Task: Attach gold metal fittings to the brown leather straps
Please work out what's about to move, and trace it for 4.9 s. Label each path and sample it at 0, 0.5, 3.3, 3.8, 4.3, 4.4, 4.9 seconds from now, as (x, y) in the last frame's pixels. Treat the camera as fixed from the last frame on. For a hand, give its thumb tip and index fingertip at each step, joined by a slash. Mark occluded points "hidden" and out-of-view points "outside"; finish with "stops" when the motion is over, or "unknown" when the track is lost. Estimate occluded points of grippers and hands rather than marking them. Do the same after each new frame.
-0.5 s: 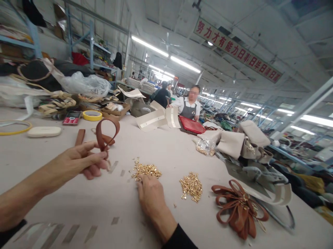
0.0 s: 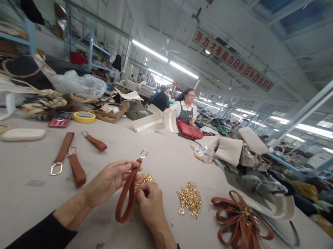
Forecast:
brown leather loop strap with gold clasp: (129, 190) (118, 197) (129, 203) (131, 205) (132, 207) (126, 208) (136, 194)
left hand: (134, 169)/(136, 166) (141, 179)/(144, 171) (145, 180)/(142, 192) unknown
right hand: (138, 189)/(137, 194) (146, 182)/(144, 181) (168, 193)/(169, 188) (181, 205)/(182, 204) (180, 210)/(179, 211) (173, 207)/(172, 209) (153, 197)/(147, 203)

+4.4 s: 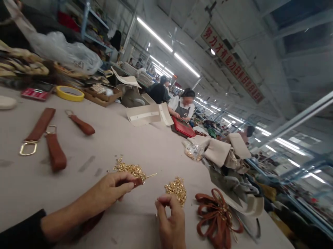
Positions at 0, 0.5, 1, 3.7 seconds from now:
brown leather loop strap with gold clasp: (112, 201) (128, 187) (128, 189) (234, 233)
right hand: (161, 202)/(160, 204) (143, 192)/(136, 197) (142, 189)/(142, 190) (134, 220)/(128, 207)

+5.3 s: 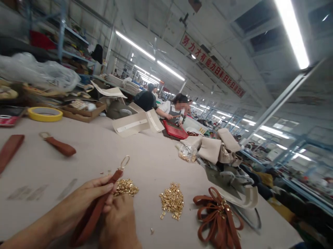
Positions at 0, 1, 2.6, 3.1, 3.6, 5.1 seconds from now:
brown leather loop strap with gold clasp: hidden (82, 230) (93, 223) (91, 228) (90, 223) (99, 213)
right hand: (104, 210)/(97, 206) (122, 197)/(122, 197) (155, 201)/(157, 192) (165, 220)/(156, 216) (146, 214)/(143, 211) (129, 205)/(132, 201)

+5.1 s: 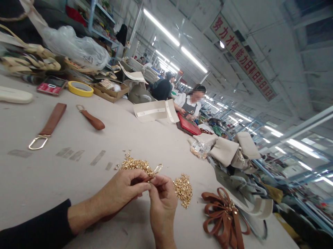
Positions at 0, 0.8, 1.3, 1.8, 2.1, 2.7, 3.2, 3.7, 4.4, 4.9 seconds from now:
brown leather loop strap with gold clasp: (133, 184) (156, 197) (212, 223) (250, 241) (250, 241) hidden hidden hidden hidden hidden
brown leather loop strap with gold clasp: (52, 122) (52, 122) (52, 122) (52, 122) (44, 120) outside (130, 196) (132, 197) (145, 181) (145, 179)
right hand: (152, 184)/(155, 180) (159, 188)/(150, 183) unknown

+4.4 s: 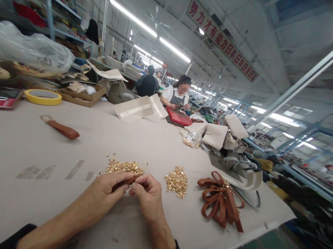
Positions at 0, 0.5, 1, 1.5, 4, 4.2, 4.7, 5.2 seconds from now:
brown leather loop strap with gold clasp: (121, 185) (122, 184) (99, 206) (99, 207) (223, 199) (237, 209) hidden hidden
brown leather loop strap with gold clasp: (63, 129) (63, 129) (63, 129) (63, 129) (63, 129) (63, 129) (63, 129) (25, 159)
left hand: (132, 184)/(138, 184) (133, 184)/(139, 176) (128, 176)/(133, 170) (132, 182)/(133, 183) (130, 172)/(130, 168) (130, 171)/(131, 168) (86, 142)/(85, 137) unknown
right hand: (134, 186)/(135, 186) (137, 182)/(142, 183) (169, 179)/(164, 171) (154, 178)/(152, 176) (219, 181)/(217, 176) (204, 194)/(201, 189) (158, 207)/(154, 212) (161, 205)/(155, 211)

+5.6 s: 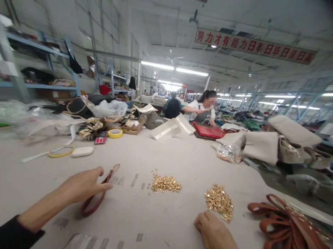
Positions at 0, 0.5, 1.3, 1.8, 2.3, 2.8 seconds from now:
brown leather loop strap with gold clasp: (99, 194) (137, 188) (170, 198) (173, 196) (169, 200) (165, 205)
left hand: (109, 182)/(101, 180) (151, 177)/(150, 178) (182, 195)/(187, 194) (180, 198)/(185, 191) unknown
right hand: (205, 225)/(199, 230) (193, 199)/(192, 206) (184, 191)/(182, 195) (184, 194)/(186, 195) (186, 191)/(188, 190) (215, 211)/(206, 203)

